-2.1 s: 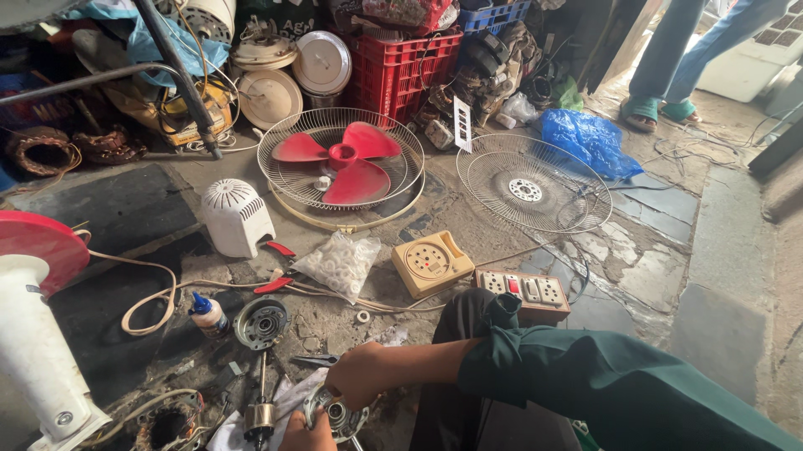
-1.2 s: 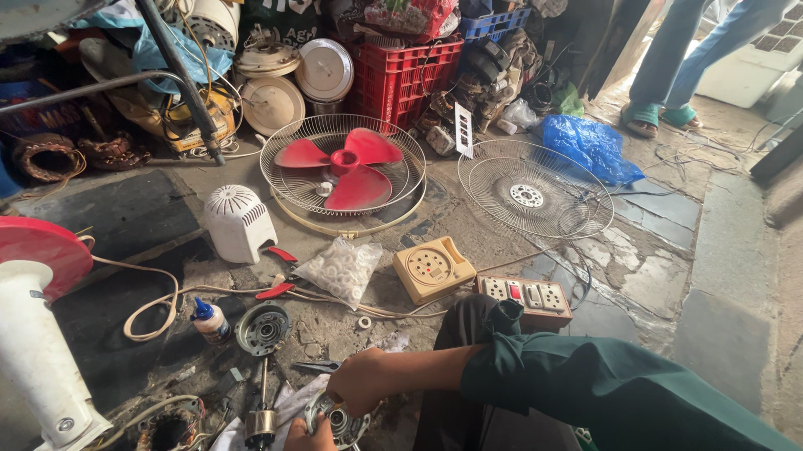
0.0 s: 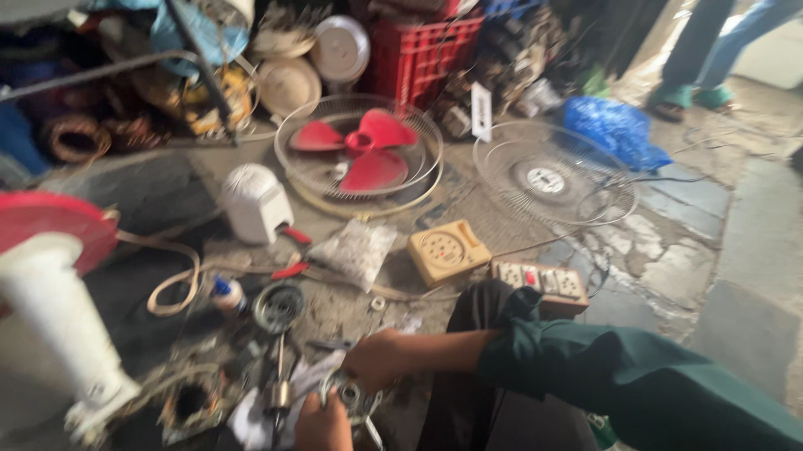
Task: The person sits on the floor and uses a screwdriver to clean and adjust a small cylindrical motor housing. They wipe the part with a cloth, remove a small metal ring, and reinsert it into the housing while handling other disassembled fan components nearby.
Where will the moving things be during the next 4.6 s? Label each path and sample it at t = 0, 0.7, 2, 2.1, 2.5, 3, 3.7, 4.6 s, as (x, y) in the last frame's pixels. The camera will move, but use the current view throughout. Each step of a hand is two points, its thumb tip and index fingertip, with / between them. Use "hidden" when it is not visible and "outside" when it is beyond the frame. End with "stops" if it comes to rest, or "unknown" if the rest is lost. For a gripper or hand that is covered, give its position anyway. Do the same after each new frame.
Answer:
round metal motor end housing with side pin: (348, 393) (361, 376) (372, 375) (373, 377) (378, 378) (386, 379) (380, 380) (373, 369)
green-handled screwdriver with yellow sleeve: hidden (380, 352) (374, 353) (372, 359) (397, 362) (383, 349) (407, 369) (411, 363)
left hand: (336, 369)/(328, 385) (357, 367)/(340, 375) (373, 369)/(349, 376) (373, 373)/(350, 384) (380, 376)/(360, 387) (381, 377)/(358, 377) (376, 387)/(359, 390) (370, 379)/(354, 395)
right hand: (367, 391)/(354, 385) (388, 362)/(368, 358) (379, 362)/(363, 366) (388, 368)/(364, 373) (403, 370)/(391, 365) (391, 366)/(382, 364) (417, 382)/(402, 373) (419, 372)/(401, 358)

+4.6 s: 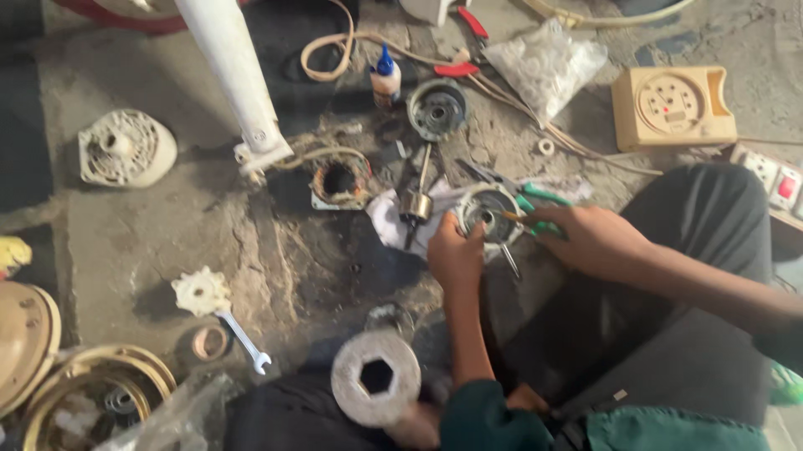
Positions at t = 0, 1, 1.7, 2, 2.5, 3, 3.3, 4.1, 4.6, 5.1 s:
round metal motor end housing with side pin: (489, 214) (489, 211) (489, 213) (495, 218) (495, 221) (489, 224) (483, 218) (464, 256) (487, 286) (549, 333)
green-handled screwdriver with yellow sleeve: (537, 225) (522, 193) (509, 206) (512, 199) (529, 208) (528, 221) (522, 228) (565, 170) (575, 175) (575, 175)
small shiny metal retaining ring: hidden hidden hidden hidden hidden hidden hidden hidden (485, 285) (542, 331)
left hand: (483, 222)/(462, 229) (486, 212)/(464, 219) (487, 215)/(467, 224) (491, 217)/(469, 223) (487, 225)/(469, 230) (483, 228)/(470, 232) (478, 227)/(468, 231) (442, 264)/(430, 270) (477, 301)/(467, 282) (485, 344)/(515, 336)
right hand: (542, 238)/(527, 216) (518, 207)/(503, 201) (520, 214)/(496, 205) (523, 210)/(503, 205) (537, 226)/(522, 216) (535, 239)/(516, 226) (530, 255)/(514, 233) (518, 202)/(512, 170) (520, 255)/(494, 240) (591, 284)/(547, 269)

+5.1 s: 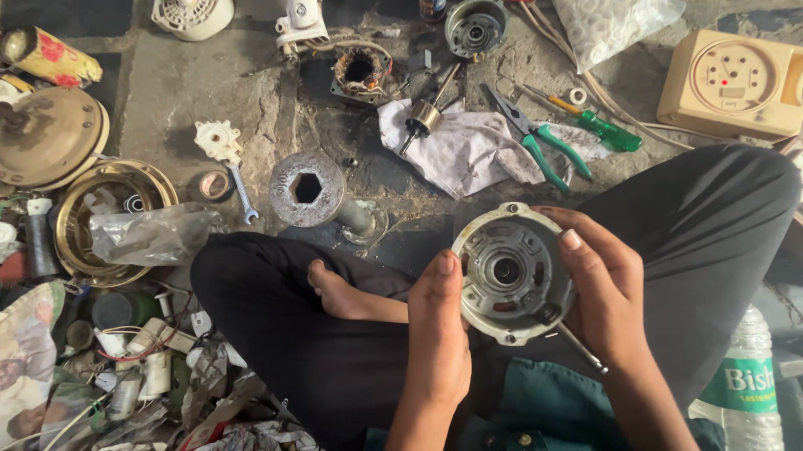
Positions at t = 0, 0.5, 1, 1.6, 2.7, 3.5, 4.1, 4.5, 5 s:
round metal motor end housing with side pin: (512, 273) (479, 280) (454, 173) (437, 167) (444, 171) stops
green-handled screwdriver with yellow sleeve: (587, 120) (587, 120) (579, 124) (503, 228) (484, 211) (494, 210) (498, 207) (486, 218) (488, 217)
small shiny metal retaining ring: (506, 269) (478, 274) (447, 173) (432, 165) (436, 171) stops
left hand: (444, 260)/(478, 267) (409, 239)/(475, 230) (419, 151)/(443, 146) (396, 137)/(423, 125) (408, 131)/(431, 121) (421, 127)/(442, 120) stops
right hand: (570, 239)/(536, 220) (502, 242)/(491, 182) (584, 115)/(592, 95) (504, 251)/(497, 204) (489, 226)/(476, 191) (500, 226)/(486, 194) (503, 220)/(490, 190) (494, 232)/(477, 198) (494, 230)/(478, 201)

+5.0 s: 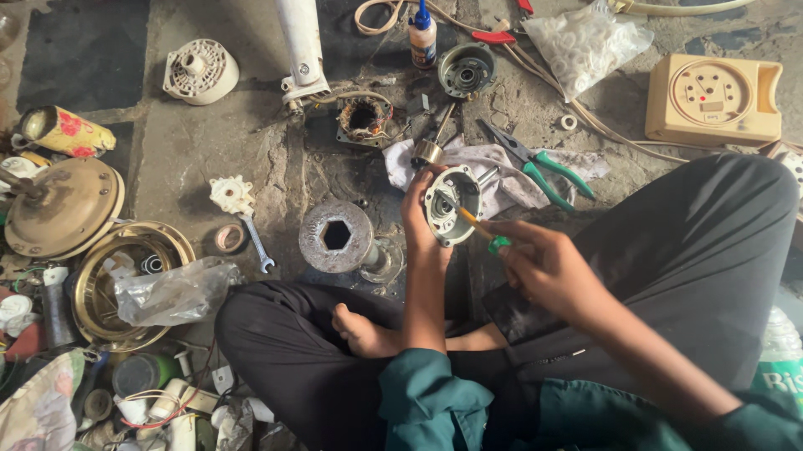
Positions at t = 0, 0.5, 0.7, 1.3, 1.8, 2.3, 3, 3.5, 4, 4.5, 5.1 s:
round metal motor end housing with side pin: (452, 205) (456, 205) (456, 203) (449, 197) (448, 200) (450, 206) (454, 203) (454, 202) (486, 206) (477, 202) (483, 206)
green-handled screwdriver with yellow sleeve: (498, 242) (513, 208) (511, 203) (504, 219) (502, 226) (499, 241) (545, 244) (531, 211) (500, 135) (546, 254) (556, 246)
small shiny metal retaining ring: (443, 207) (449, 204) (450, 201) (443, 199) (442, 202) (442, 207) (450, 203) (451, 200) (485, 205) (472, 200) (474, 203)
left hand: (422, 162)/(441, 152) (431, 162)/(450, 152) (427, 157)/(448, 147) (413, 152)/(435, 139) (413, 155)/(433, 140) (411, 160)/(432, 150) (405, 176)/(432, 155) (410, 181)/(436, 144) (409, 180)/(482, 159) (422, 197)/(469, 157) (459, 201)/(475, 160)
right hand: (504, 254)/(485, 227) (517, 208)/(495, 198) (515, 204)/(495, 194) (507, 225)/(490, 207) (508, 235)/(489, 215) (504, 252)/(487, 227) (552, 260)/(535, 223) (503, 233)/(539, 180) (508, 168)/(511, 98) (545, 275)/(535, 232) (569, 260)/(542, 222)

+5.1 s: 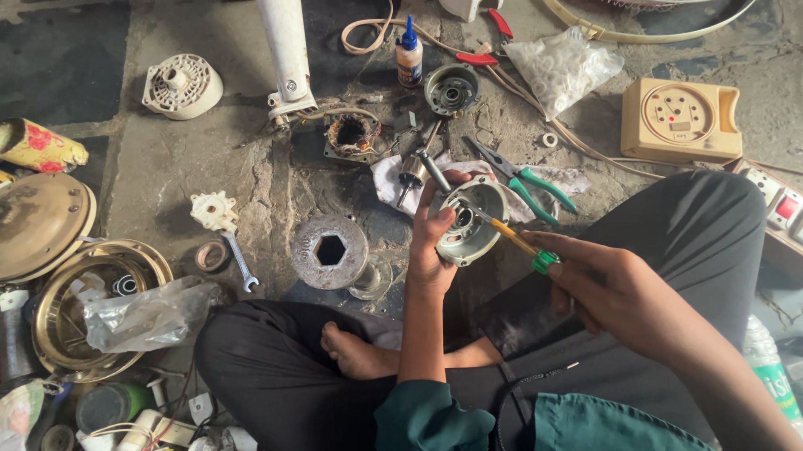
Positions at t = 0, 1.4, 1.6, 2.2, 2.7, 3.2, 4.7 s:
round metal motor end housing with side pin: (470, 220) (454, 217) (452, 217) (444, 209) (454, 208) (445, 209) (445, 224)
green-handled screwdriver with yellow sleeve: (542, 259) (487, 259) (481, 260) (517, 229) (486, 201) (573, 157) (511, 162)
small shiny metal retaining ring: (462, 218) (444, 215) (441, 217) (437, 208) (452, 211) (527, 174) (536, 153)
left hand: (447, 216)/(462, 176) (434, 215)/(442, 178) (432, 216)/(439, 179) (389, 207)/(435, 177) (415, 216)/(435, 172) (392, 202)/(433, 175) (436, 201)/(415, 199)
right hand: (555, 272)/(527, 236) (492, 284)/(482, 231) (488, 290)/(475, 231) (482, 242)/(506, 209) (455, 224)/(494, 181) (527, 179)/(570, 145) (485, 204)/(483, 198)

